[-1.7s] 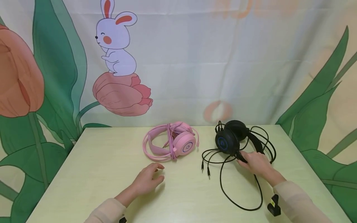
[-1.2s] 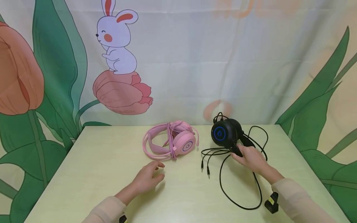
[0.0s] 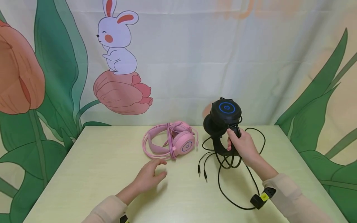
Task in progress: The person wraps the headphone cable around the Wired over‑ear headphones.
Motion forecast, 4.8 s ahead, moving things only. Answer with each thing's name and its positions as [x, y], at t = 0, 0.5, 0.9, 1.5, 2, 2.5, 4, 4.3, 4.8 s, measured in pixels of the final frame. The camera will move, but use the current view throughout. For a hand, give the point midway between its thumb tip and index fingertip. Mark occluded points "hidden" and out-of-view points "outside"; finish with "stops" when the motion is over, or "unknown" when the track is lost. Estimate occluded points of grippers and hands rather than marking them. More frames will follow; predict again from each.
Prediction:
black wired over-ear headphones: [224, 126] [216, 122] [208, 122] [201, 122] [199, 122] [197, 124] [197, 136] [192, 139] [193, 144]
left hand: [164, 161] [171, 155] [185, 153] [199, 151] [193, 148] [187, 146] [167, 138] [161, 140] [160, 140]
right hand: [219, 132] [216, 127] [210, 127] [202, 125] [195, 125] [193, 124] [187, 138] [200, 141] [218, 131]

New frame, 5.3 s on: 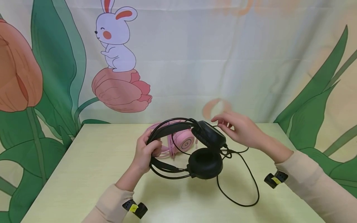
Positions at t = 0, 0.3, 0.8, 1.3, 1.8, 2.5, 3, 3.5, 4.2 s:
black wired over-ear headphones: [192, 147] [192, 154] [193, 160] [194, 160] [191, 155] [188, 151] [189, 152] [192, 155] [193, 160]
left hand: [157, 138] [156, 140] [157, 142] [158, 143] [154, 142] [153, 140] [155, 140] [160, 142] [157, 147]
right hand: [208, 123] [199, 122] [192, 129] [194, 131] [199, 126] [198, 135] [191, 136] [184, 128] [192, 121]

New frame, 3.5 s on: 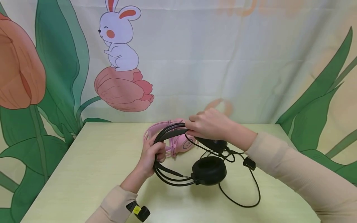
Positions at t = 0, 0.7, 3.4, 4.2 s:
black wired over-ear headphones: [194, 155] [195, 160] [176, 126] [167, 126]
left hand: [162, 142] [159, 147] [140, 133] [134, 134]
right hand: [186, 128] [194, 121] [175, 144] [178, 152]

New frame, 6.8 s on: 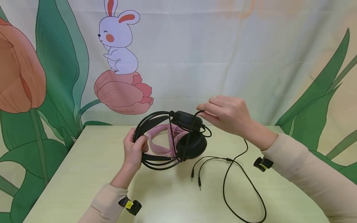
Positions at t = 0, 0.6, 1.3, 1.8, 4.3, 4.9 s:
black wired over-ear headphones: [176, 139] [186, 151] [190, 155] [190, 157] [184, 131] [172, 128]
left hand: [144, 135] [154, 141] [157, 146] [158, 148] [145, 137] [136, 136]

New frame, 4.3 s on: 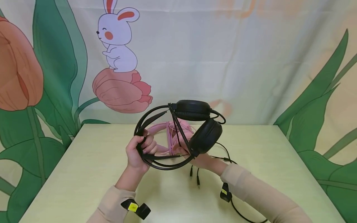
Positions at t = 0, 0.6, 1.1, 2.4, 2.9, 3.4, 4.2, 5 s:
black wired over-ear headphones: [183, 130] [171, 127] [164, 125] [150, 115] [153, 114] [161, 121] [173, 134] [177, 142]
left hand: [144, 136] [135, 134] [131, 133] [121, 126] [125, 124] [134, 125] [146, 127] [152, 131]

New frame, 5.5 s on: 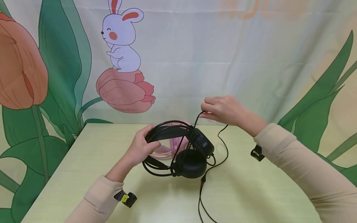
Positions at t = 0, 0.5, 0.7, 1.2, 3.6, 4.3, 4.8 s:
black wired over-ear headphones: [182, 149] [182, 149] [184, 152] [185, 153] [195, 136] [181, 126] [171, 121]
left hand: [158, 136] [156, 139] [156, 139] [157, 140] [155, 133] [145, 127] [137, 126]
right hand: [198, 113] [199, 112] [197, 113] [195, 113] [181, 132] [178, 144] [177, 148]

